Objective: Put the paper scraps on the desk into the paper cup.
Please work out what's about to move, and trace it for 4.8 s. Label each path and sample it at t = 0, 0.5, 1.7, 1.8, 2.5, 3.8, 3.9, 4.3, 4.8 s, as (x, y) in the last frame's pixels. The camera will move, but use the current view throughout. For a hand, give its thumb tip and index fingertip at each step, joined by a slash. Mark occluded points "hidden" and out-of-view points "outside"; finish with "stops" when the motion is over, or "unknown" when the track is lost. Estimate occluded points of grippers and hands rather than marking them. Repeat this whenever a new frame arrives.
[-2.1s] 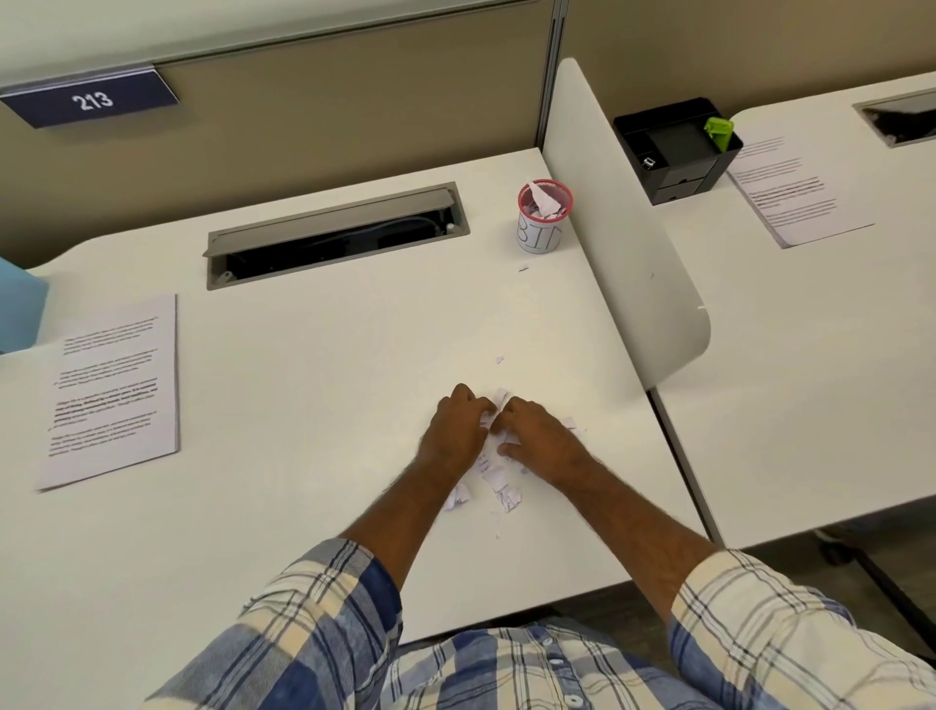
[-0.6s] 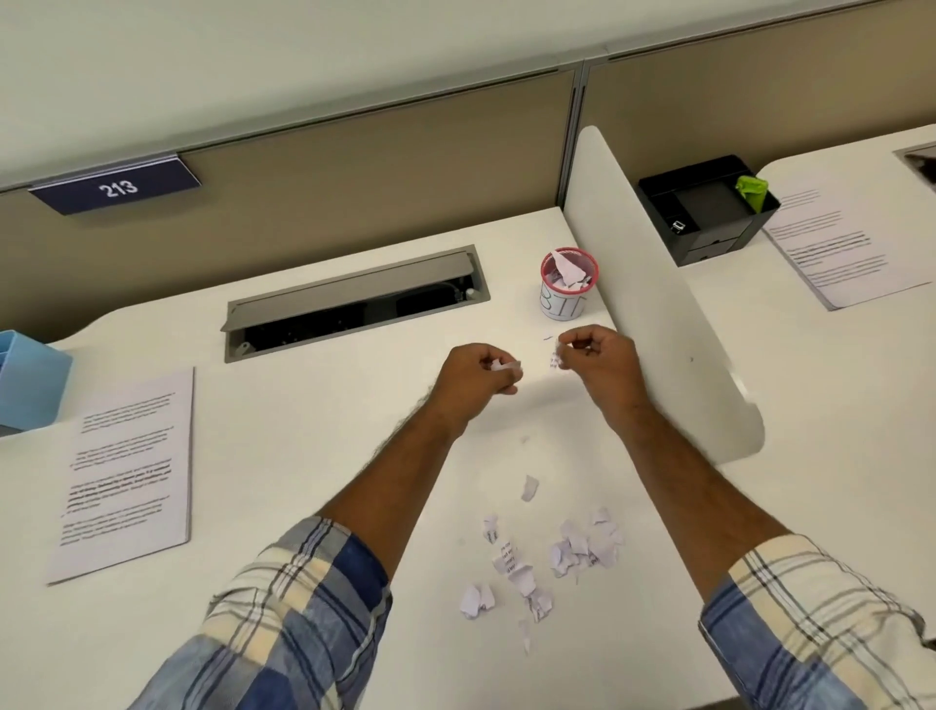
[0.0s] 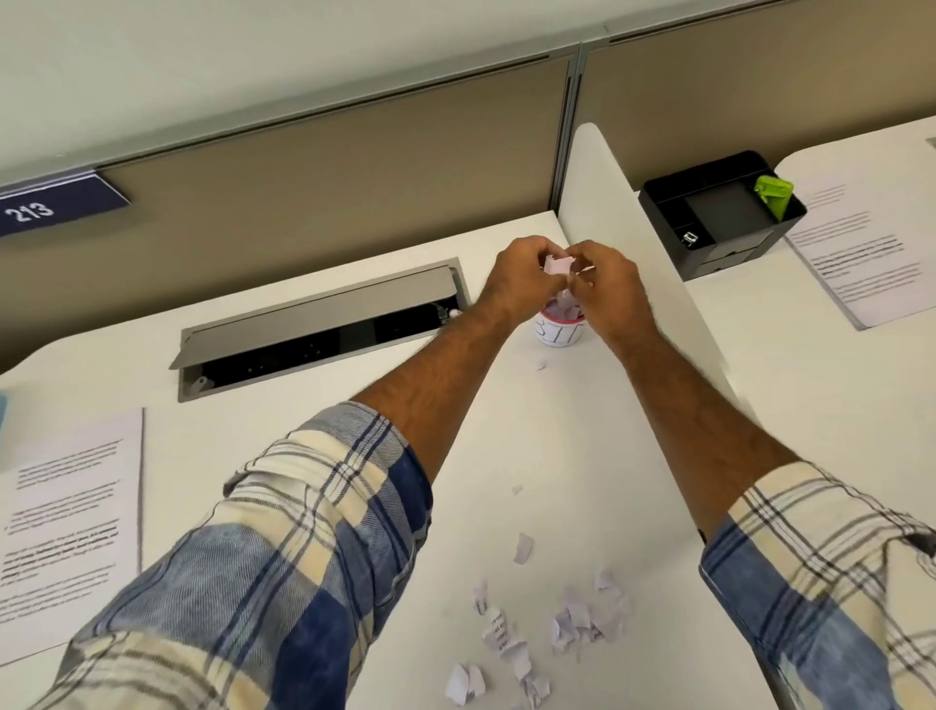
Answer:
folded white paper scrap: (465, 682) (465, 682) (465, 682) (465, 682) (467, 667) (492, 385) (501, 343) (532, 276) hidden
crumpled white paper scraps: (610, 603) (610, 603) (610, 603) (610, 603) (606, 621) (553, 388) (551, 348) (549, 289) hidden
left hand: (564, 280)/(559, 266) (523, 279)/(531, 260) (454, 638)/(440, 616) (464, 658)/(443, 645) (461, 676)/(463, 667) (497, 388)/(487, 390) (500, 347)/(493, 343) (524, 287)/(523, 278) (547, 287)/(548, 274)
right hand: (574, 272)/(571, 259) (588, 274)/(580, 266) (605, 549)/(597, 534) (612, 561)/(605, 544) (611, 639)/(604, 625) (562, 389)/(566, 378) (557, 349)/(561, 337) (555, 289)/(559, 281) (544, 296)/(553, 266)

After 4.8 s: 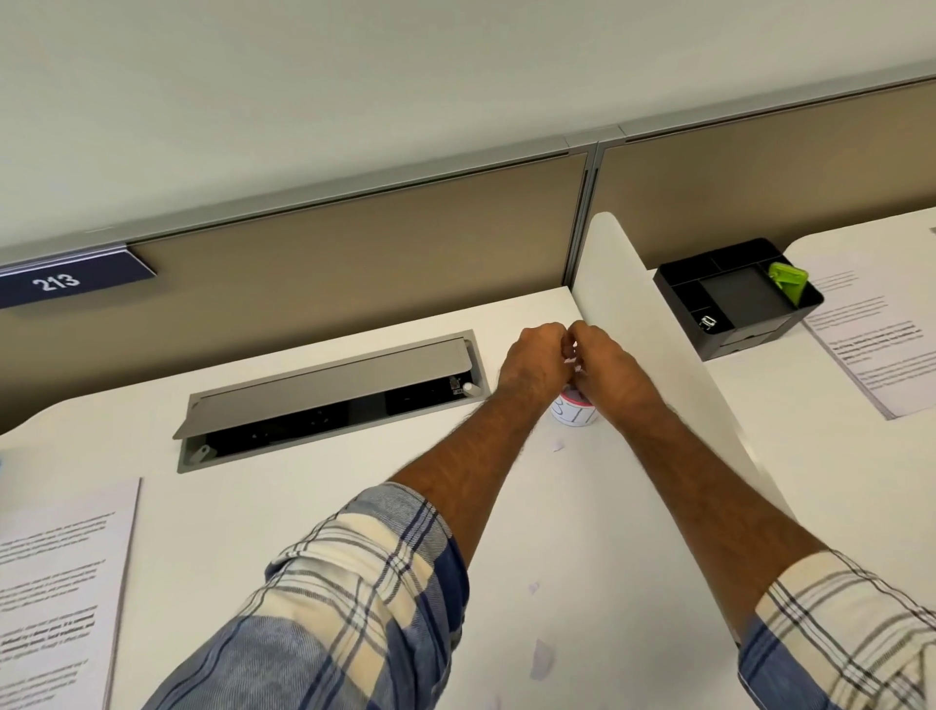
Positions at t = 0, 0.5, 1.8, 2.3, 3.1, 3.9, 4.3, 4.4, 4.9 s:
narrow paper scrap: outside outside outside outside (483, 709) hidden hidden hidden (559, 370)
flat white paper scrap: (543, 659) (543, 659) (543, 659) (543, 659) hidden hidden (578, 595) (580, 546) (577, 365)
left hand: (565, 368)/(566, 356) (580, 372)/(570, 344) (470, 523)/(475, 501) (440, 632)/(442, 588) outside/(476, 640) (473, 667)/(469, 664) (438, 602)/(449, 607) (442, 571)/(454, 577) (548, 371)/(553, 375)
right hand: (563, 377)/(571, 347) (565, 368)/(582, 341) (580, 468)/(562, 444) (567, 542)/(535, 516) outside/(540, 687) (561, 696)/(546, 688) (581, 617)/(568, 606) (581, 571)/(569, 562) (580, 371)/(581, 366)

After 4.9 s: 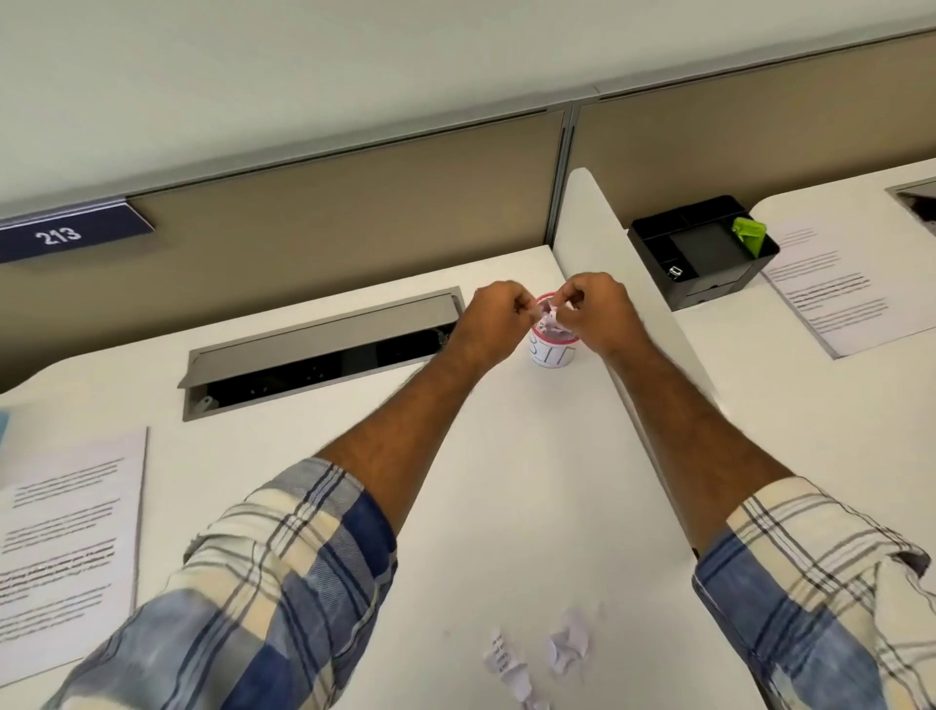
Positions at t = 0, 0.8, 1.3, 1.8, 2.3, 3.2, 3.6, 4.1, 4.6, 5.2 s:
printed paper scrap: (497, 651) (497, 651) (497, 651) (497, 651) (499, 641) (469, 602) (476, 534) (522, 386) (552, 304) hidden
crumpled white paper scrap: (578, 635) (578, 635) (578, 635) (578, 635) (570, 638) (570, 624) (565, 523) (554, 363) (561, 304) hidden
left hand: (527, 312)/(532, 316) (526, 315)/(523, 320) (447, 495)/(444, 487) (442, 627)/(434, 617) (500, 659)/(493, 640) (463, 628)/(461, 614) (467, 556)/(468, 543) (514, 399)/(516, 392) (542, 318)/(547, 307) (503, 345)/(511, 340)
right hand: (556, 313)/(557, 308) (572, 307)/(577, 296) (596, 473)/(587, 468) (619, 600)/(613, 581) (570, 672)/(562, 633) (579, 628)/(578, 617) (568, 531)/(566, 519) (559, 376)/(562, 369) (567, 300)/(570, 296) (585, 314)/(585, 307)

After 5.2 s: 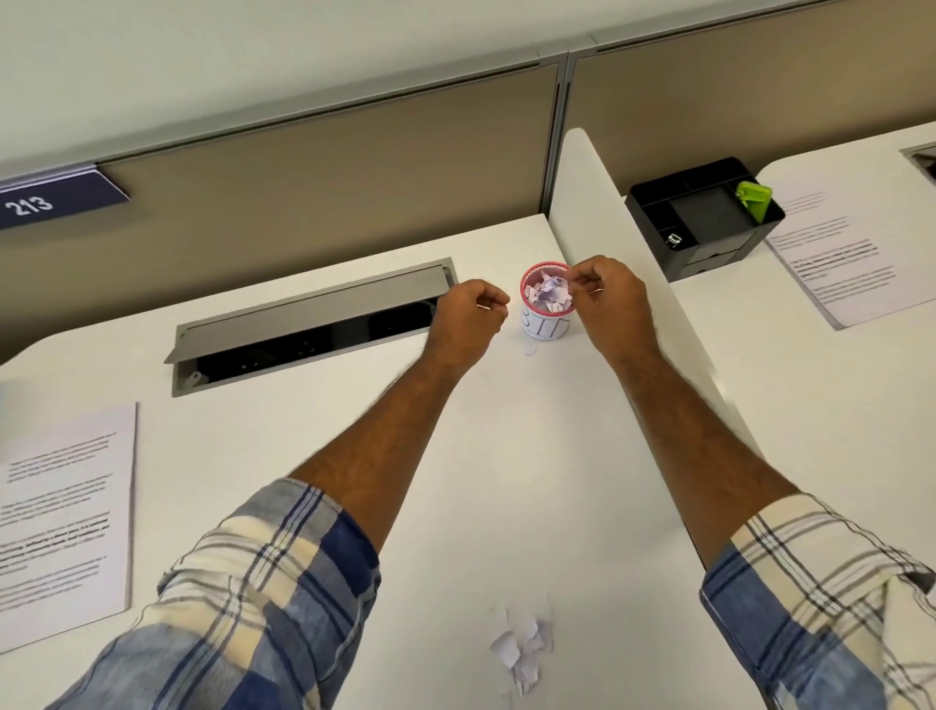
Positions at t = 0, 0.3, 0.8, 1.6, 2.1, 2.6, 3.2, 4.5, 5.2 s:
bunch of torn paper scraps: (521, 653) (521, 653) (521, 653) (530, 643) (537, 620) (542, 574) (552, 338) (557, 282) (557, 282)
small white paper scrap: hidden hidden hidden (505, 641) (498, 636) (464, 567) (501, 358) hidden hidden
left hand: (492, 318)/(501, 312) (459, 423)/(462, 417) (480, 604)/(472, 577) (497, 643)/(495, 643) (484, 643)/(494, 630) (458, 572)/(460, 570) (498, 358)/(497, 362) (471, 376)/(473, 370) (496, 667)/(487, 642)
right hand: (577, 285)/(578, 277) (566, 387)/(555, 377) (558, 556)/(544, 548) (519, 680)/(523, 645) (530, 639)/(525, 635) (534, 578)/(533, 575) (545, 336)/(548, 334) (546, 398)/(537, 387) (529, 588)/(523, 572)

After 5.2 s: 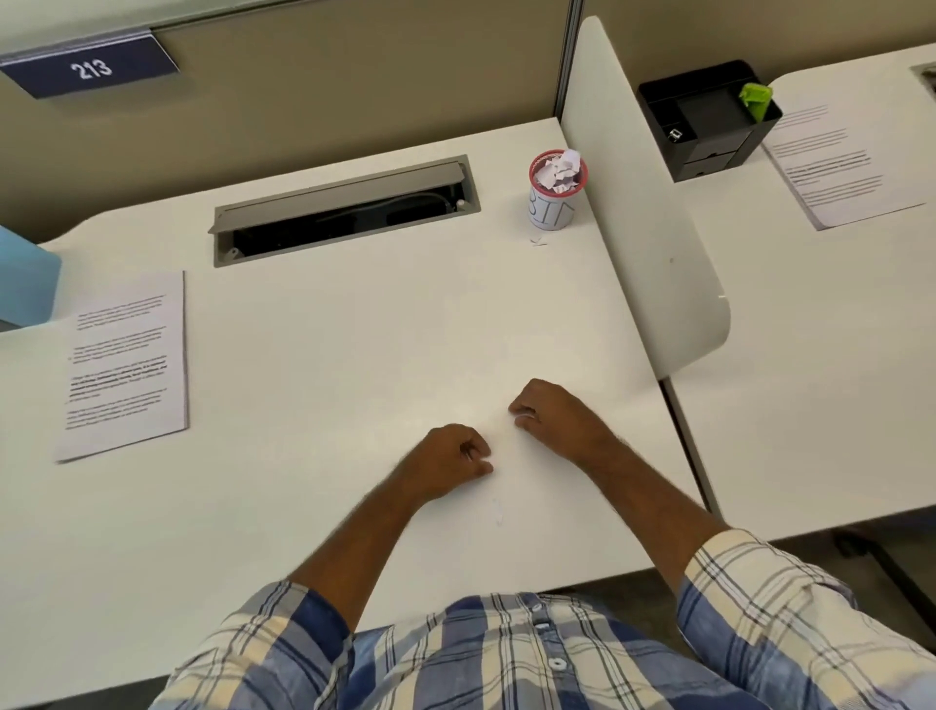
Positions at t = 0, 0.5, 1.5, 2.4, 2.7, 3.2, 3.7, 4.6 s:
thin paper sliver: (497, 515) (484, 485) (459, 428) (498, 253) (544, 167) hidden hidden hidden
left hand: (489, 473)/(484, 459) (500, 508)/(495, 491) (452, 424)/(447, 420) (494, 247)/(488, 248) (538, 167)/(535, 164) (536, 165)/(542, 173) (534, 177)/(540, 167) (523, 247)/(529, 230)
right hand: (521, 423)/(516, 412) (516, 429)/(510, 430) (505, 433)/(505, 428) (548, 220)/(551, 221) (556, 169)/(563, 169) (550, 185)/(554, 180) (546, 184)/(555, 186) (553, 256)/(549, 246)

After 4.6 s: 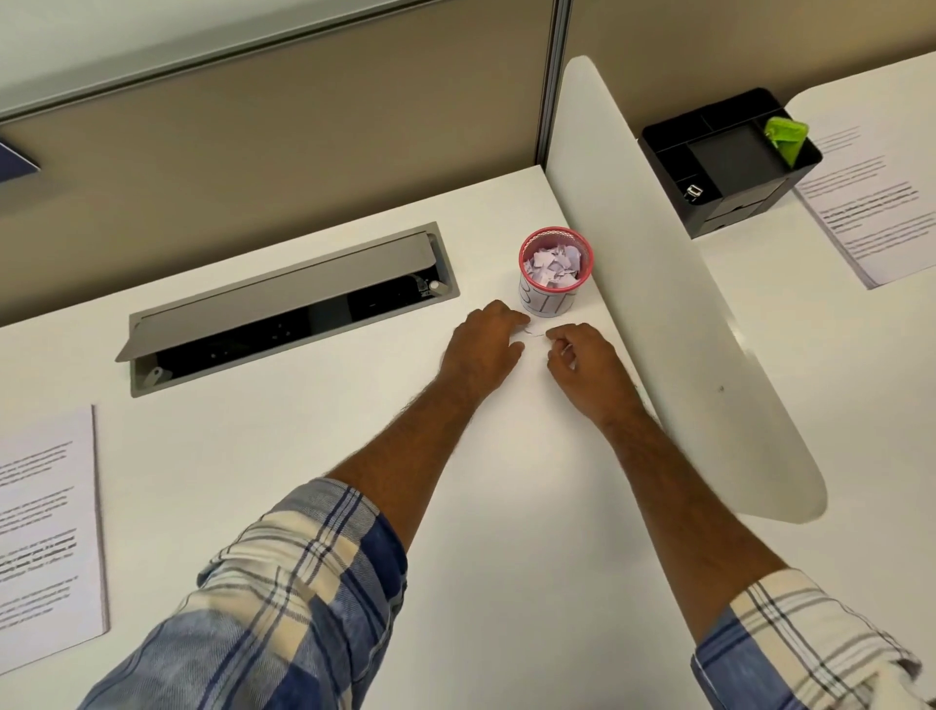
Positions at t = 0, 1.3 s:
tiny paper bit: (528, 331) (525, 265)
left hand: (518, 343)/(523, 318) (518, 264)/(513, 270)
right hand: (556, 354)/(550, 338) (565, 261)/(573, 260)

